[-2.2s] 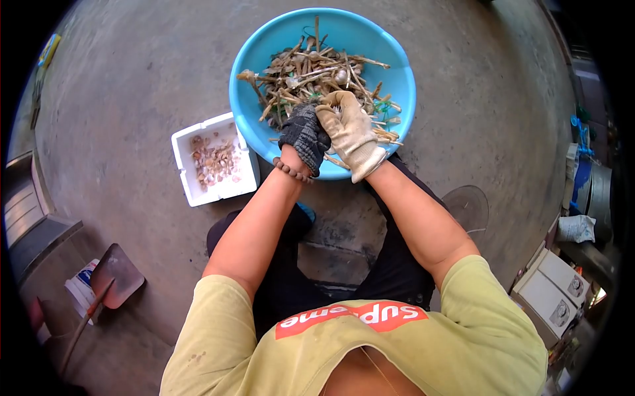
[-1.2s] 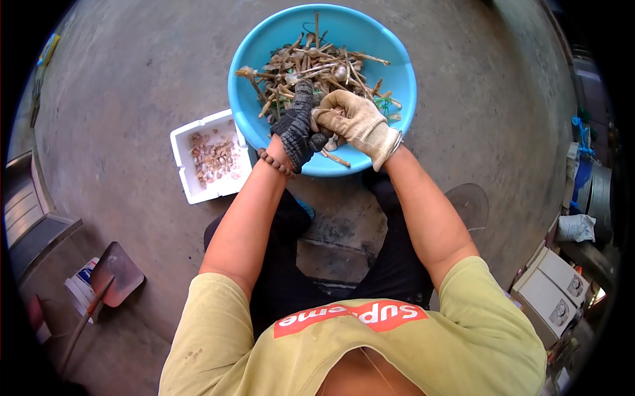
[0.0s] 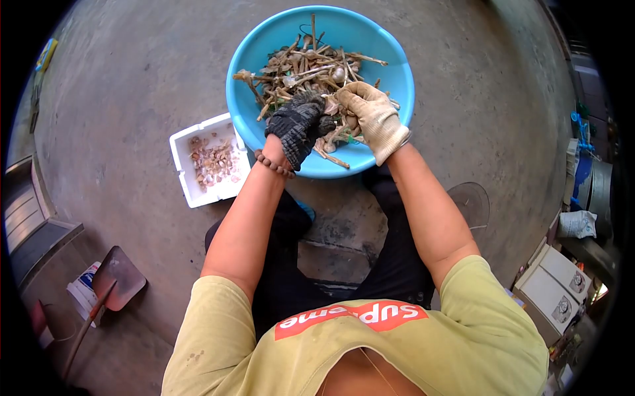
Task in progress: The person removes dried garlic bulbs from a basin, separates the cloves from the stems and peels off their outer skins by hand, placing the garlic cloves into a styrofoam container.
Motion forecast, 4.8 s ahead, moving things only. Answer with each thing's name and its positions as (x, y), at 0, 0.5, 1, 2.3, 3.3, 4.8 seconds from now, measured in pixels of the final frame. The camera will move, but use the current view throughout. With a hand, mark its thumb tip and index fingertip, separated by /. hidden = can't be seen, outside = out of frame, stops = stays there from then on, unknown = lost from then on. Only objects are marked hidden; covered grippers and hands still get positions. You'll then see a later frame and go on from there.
right hand: (339, 96)/(337, 99) (330, 105)/(332, 100) (328, 104)/(331, 103) (326, 102)/(324, 101) (348, 83)/(344, 83) (331, 106)/(330, 107)

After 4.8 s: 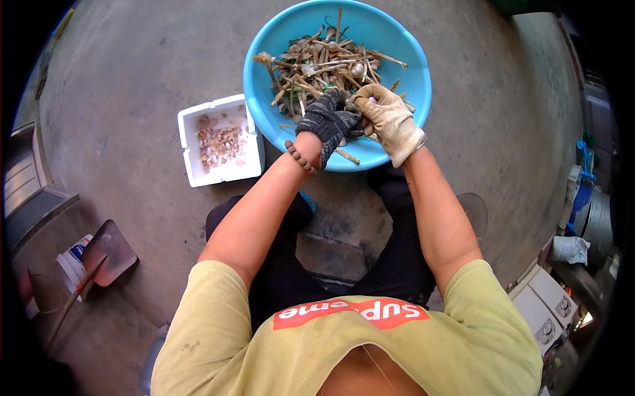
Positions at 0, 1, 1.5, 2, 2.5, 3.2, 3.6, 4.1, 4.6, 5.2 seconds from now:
left hand: (358, 113)/(353, 102) (341, 127)/(347, 114) (348, 126)/(355, 109) (340, 117)/(341, 92) (351, 114)/(354, 107) (338, 122)/(339, 109) (334, 114)/(333, 101) (328, 86)/(323, 81) (326, 125)/(327, 118) (311, 155)/(303, 146)
right hand: (356, 99)/(354, 100) (340, 122)/(349, 107) (346, 120)/(349, 106) (339, 110)/(350, 101) (348, 119)/(349, 100) (338, 119)/(344, 110) (349, 103)/(345, 97) (371, 83)/(368, 83) (345, 85)/(342, 82) (287, 88)/(289, 89)

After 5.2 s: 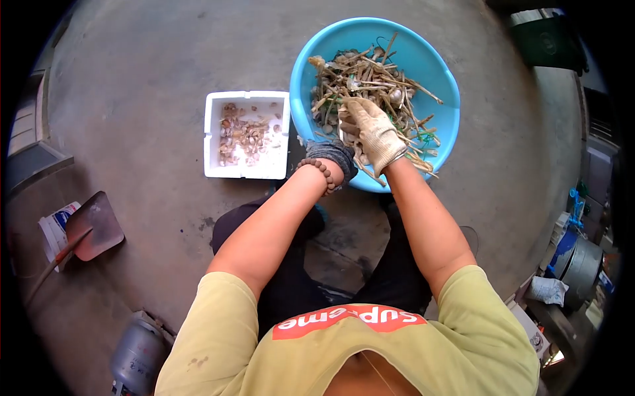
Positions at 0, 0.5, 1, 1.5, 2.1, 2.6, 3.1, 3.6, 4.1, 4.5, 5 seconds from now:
large dried garlic bulb: hidden hidden hidden hidden hidden (321, 82) (390, 129) (409, 163) (417, 173) (400, 122) (409, 127)
long dried garlic stem: hidden hidden hidden hidden hidden (379, 100) (453, 126) (451, 111) (466, 118) hidden hidden
left hand: (354, 172)/(344, 161) (361, 177)/(350, 164) (352, 169)/(343, 155) (356, 152)/(342, 140) (344, 161)/(330, 157) (343, 117)/(330, 79) (397, 137)/(387, 115) (410, 175)/(419, 164) (426, 180)/(425, 158) (413, 137)/(401, 109) (407, 144)/(406, 110)
right hand: (353, 103)/(348, 103) (357, 117)/(362, 105) (354, 120)/(353, 113) (367, 121)/(368, 116) (347, 121)/(345, 127) (424, 120)/(416, 120) (453, 131)/(437, 122) (418, 121)/(406, 121) (441, 111)/(426, 115) (426, 118)/(430, 107) (412, 135)/(412, 121)

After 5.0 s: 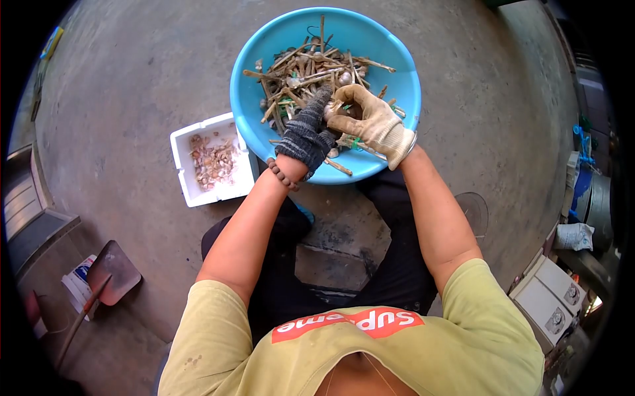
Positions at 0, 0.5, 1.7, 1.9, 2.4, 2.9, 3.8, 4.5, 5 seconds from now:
large dried garlic bulb: (332, 110) (330, 111) (319, 123) (319, 120) (318, 118) (320, 121) (324, 111) (322, 112) (328, 114)
left hand: (339, 128)/(327, 93) (321, 127)/(329, 108) (319, 144)/(325, 116) (321, 140)/(324, 109) (320, 136)/(324, 111) (331, 142)/(334, 125) (323, 119)/(323, 96) (323, 123)/(313, 96) (317, 123)/(322, 107)
right hand: (330, 119)/(334, 103) (327, 125)/(331, 104) (318, 136)/(328, 127) (316, 132)/(327, 121) (320, 126)/(325, 111) (318, 128)/(329, 118) (328, 108)/(328, 100) (326, 116)/(328, 113) (325, 120)/(326, 111)

